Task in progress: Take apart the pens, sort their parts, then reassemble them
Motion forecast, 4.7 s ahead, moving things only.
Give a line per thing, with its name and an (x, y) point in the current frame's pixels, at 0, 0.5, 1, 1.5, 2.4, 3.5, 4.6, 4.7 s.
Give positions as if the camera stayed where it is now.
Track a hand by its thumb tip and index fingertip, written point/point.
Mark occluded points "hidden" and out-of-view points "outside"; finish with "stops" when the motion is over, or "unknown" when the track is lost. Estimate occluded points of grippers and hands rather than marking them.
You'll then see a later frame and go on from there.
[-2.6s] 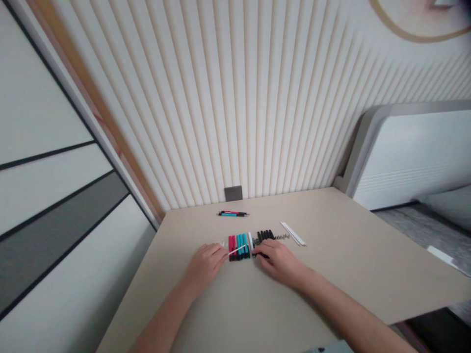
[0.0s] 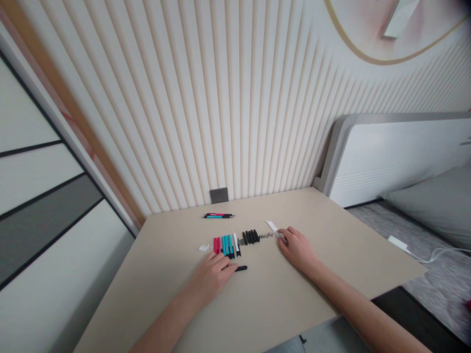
black pen grip: (241, 268) (235, 266) (232, 259) (231, 256) (247, 238) hidden hidden hidden
left hand: (232, 270)/(237, 269) (229, 267)/(234, 265) (224, 261)/(228, 258) (225, 263)/(227, 262) (226, 266)/(228, 268) (235, 268)/(238, 270) stops
right hand: (281, 238)/(278, 234) (239, 271)/(240, 261) (236, 262)/(232, 261) (236, 258)/(231, 255) (251, 239)/(246, 235) (244, 251)/(239, 244) (249, 242)/(247, 243) (249, 243)/(247, 244)

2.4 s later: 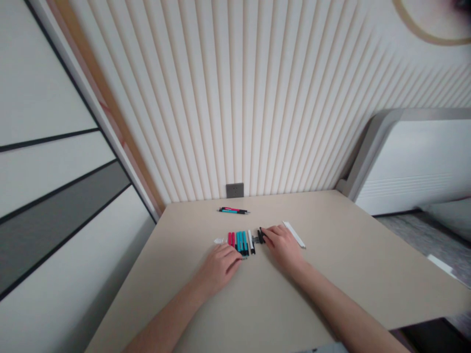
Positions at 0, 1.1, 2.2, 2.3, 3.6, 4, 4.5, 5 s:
left hand: (240, 260)/(242, 263) (249, 264)/(252, 266) (247, 265)/(249, 266) (247, 265)/(249, 266) (247, 263)/(249, 265) (247, 263)/(248, 265) (242, 254)/(245, 255) (246, 260)/(254, 250)
right hand: (265, 237)/(261, 232) (258, 248)/(253, 241) (264, 240)/(261, 241) (264, 240)/(261, 241) (251, 243)/(248, 238) (251, 243)/(249, 240) (249, 253)/(246, 251) (256, 238)/(256, 241)

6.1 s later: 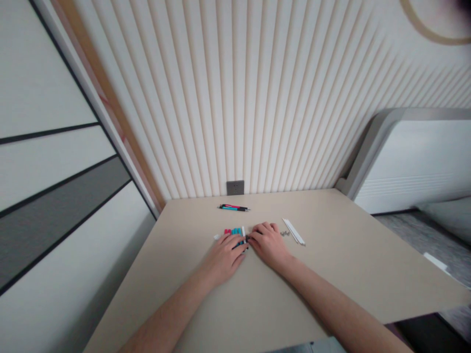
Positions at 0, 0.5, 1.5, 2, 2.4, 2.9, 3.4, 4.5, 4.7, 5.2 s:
left hand: (245, 255)/(251, 247) (245, 255)/(251, 246) (216, 240)/(225, 233) (218, 239)/(223, 239) (215, 239)/(222, 237) (219, 240)/(224, 239) (219, 239)/(223, 240) (210, 241)/(216, 240) (210, 241)/(215, 242) (215, 243)/(218, 235)
right hand: (250, 240)/(250, 240) (261, 230)/(257, 230) (246, 253)/(242, 251) (245, 251)/(240, 251) (247, 251)/(240, 248) (247, 251)/(241, 249) (247, 251)/(241, 250) (223, 225)/(221, 227) (219, 227)/(217, 229) (220, 229)/(220, 230)

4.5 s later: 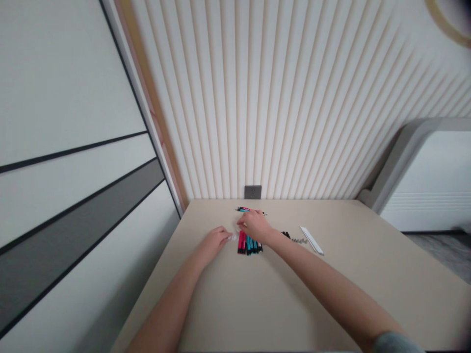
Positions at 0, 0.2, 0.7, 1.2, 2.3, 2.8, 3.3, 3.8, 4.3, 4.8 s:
blue pen barrel: (245, 210) (245, 210) (245, 210) (245, 210) (245, 210) (249, 212) (251, 212) (251, 212) (256, 219) (258, 245)
black pen grip with refill: (260, 213) (260, 213) (260, 213) (260, 213) hidden (258, 214) (259, 215) (259, 215) (266, 221) (274, 242)
left hand: (230, 238)/(235, 239) (229, 238)/(233, 241) (233, 241)/(236, 234) (237, 240)/(237, 238) (221, 238)/(234, 233) (223, 238)/(235, 235) (228, 238)/(232, 239) (231, 239)/(232, 242) (233, 235)/(233, 222) (247, 243)/(251, 243)
right hand: (242, 225)/(240, 227) (238, 227)/(235, 228) (239, 228)/(238, 230) (238, 230)/(238, 230) (250, 216)/(248, 219) (264, 216)/(260, 214) (263, 216)/(261, 215) (263, 216)/(261, 216) (273, 222)/(268, 222) (283, 245)/(275, 243)

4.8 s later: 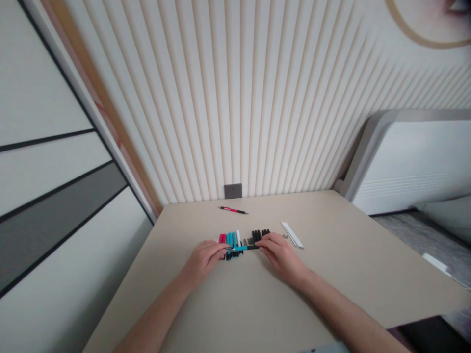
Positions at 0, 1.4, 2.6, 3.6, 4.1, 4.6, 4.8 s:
right hand: (263, 248)/(255, 246) (262, 244)/(258, 244) (289, 230)/(281, 225) (288, 226)/(282, 223) (257, 254)/(257, 260) (256, 253)/(257, 249) (261, 248)/(256, 244)

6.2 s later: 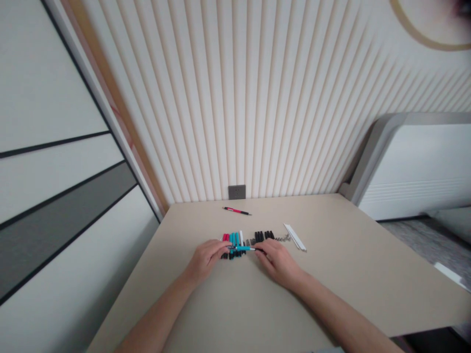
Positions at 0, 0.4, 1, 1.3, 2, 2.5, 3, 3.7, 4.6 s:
blue pen barrel: (241, 248) (228, 234) (239, 245) (248, 260) (244, 261) (238, 247) (235, 241) (207, 221) (206, 228)
black pen grip with refill: (258, 250) (268, 254) (258, 273) stops
small white pen plunger: hidden hidden hidden hidden hidden (255, 251) (267, 237) (256, 243) hidden
left hand: (225, 249)/(232, 245) (212, 240)/(218, 236) (224, 249)/(230, 244) (234, 260)/(235, 255) (232, 259)/(235, 257) (225, 249)/(227, 245) (225, 248)/(227, 244) (197, 229)/(196, 227) (203, 231)/(203, 230)
right hand: (259, 253)/(253, 251) (264, 256)/(259, 257) (255, 267)/(250, 260) (251, 267)/(244, 260) (250, 266)/(245, 267) (257, 254)/(253, 256) (268, 241)/(263, 239) (259, 245)/(254, 243) (214, 242)/(210, 244)

